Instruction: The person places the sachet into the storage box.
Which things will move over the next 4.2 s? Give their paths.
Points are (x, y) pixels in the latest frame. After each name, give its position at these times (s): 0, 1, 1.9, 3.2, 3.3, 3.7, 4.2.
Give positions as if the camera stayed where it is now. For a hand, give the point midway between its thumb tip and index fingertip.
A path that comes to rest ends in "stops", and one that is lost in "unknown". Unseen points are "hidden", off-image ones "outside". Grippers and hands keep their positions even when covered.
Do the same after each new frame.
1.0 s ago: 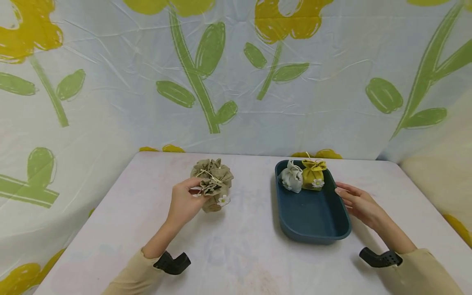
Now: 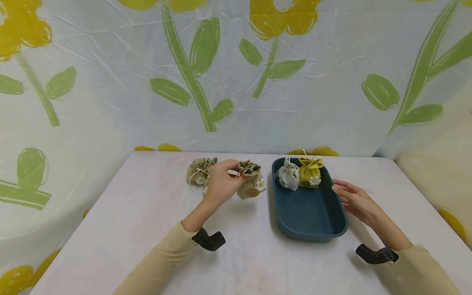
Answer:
beige cloth sachet with daisy: (250, 180) (288, 178) (308, 193) (316, 191) stops
left hand: (259, 171) (299, 173) (318, 185) (328, 183) (328, 182) (326, 180) (324, 172)

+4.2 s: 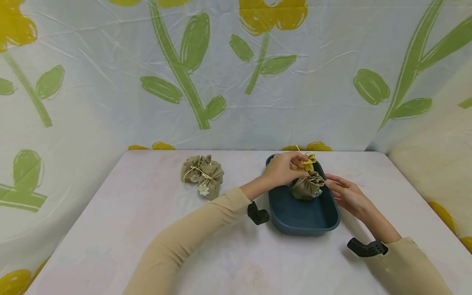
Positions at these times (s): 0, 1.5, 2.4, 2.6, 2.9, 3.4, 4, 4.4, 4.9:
left hand: (316, 168) (262, 165) (230, 173) (223, 173) (216, 176) (212, 179) (214, 178) (215, 181) (221, 188)

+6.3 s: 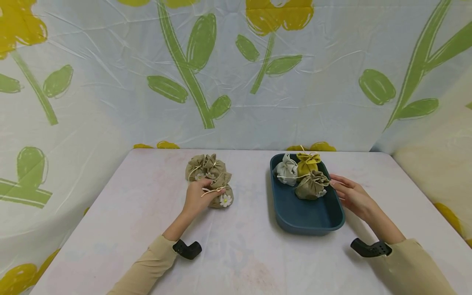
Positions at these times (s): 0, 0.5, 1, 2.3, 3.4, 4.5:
beige cloth sachet with daisy: (221, 191) (230, 188) (245, 184) (296, 176) (290, 183) (289, 187)
left hand: (229, 190) (237, 186) (253, 180) (303, 174) (297, 175) (291, 176)

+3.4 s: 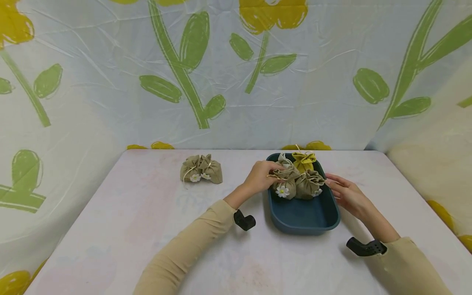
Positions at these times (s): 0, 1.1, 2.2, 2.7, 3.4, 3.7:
left hand: (293, 175) (286, 176) (249, 168) (222, 157) (201, 156) (199, 158)

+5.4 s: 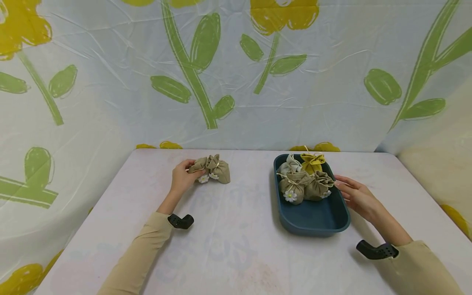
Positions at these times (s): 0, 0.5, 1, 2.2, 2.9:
beige cloth sachet with daisy: (201, 170) (198, 172) (196, 176) (216, 191) (244, 191)
left hand: (208, 166) (206, 168) (202, 171) (222, 184) (251, 184)

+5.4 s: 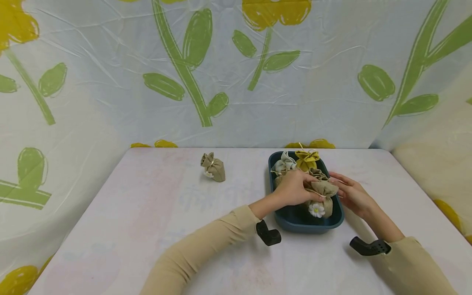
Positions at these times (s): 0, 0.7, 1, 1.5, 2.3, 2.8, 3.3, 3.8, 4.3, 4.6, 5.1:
left hand: (331, 193) (334, 198) (335, 199) (331, 200) (314, 188) (283, 171) (253, 162) (225, 151) (215, 152) (216, 156) (219, 161)

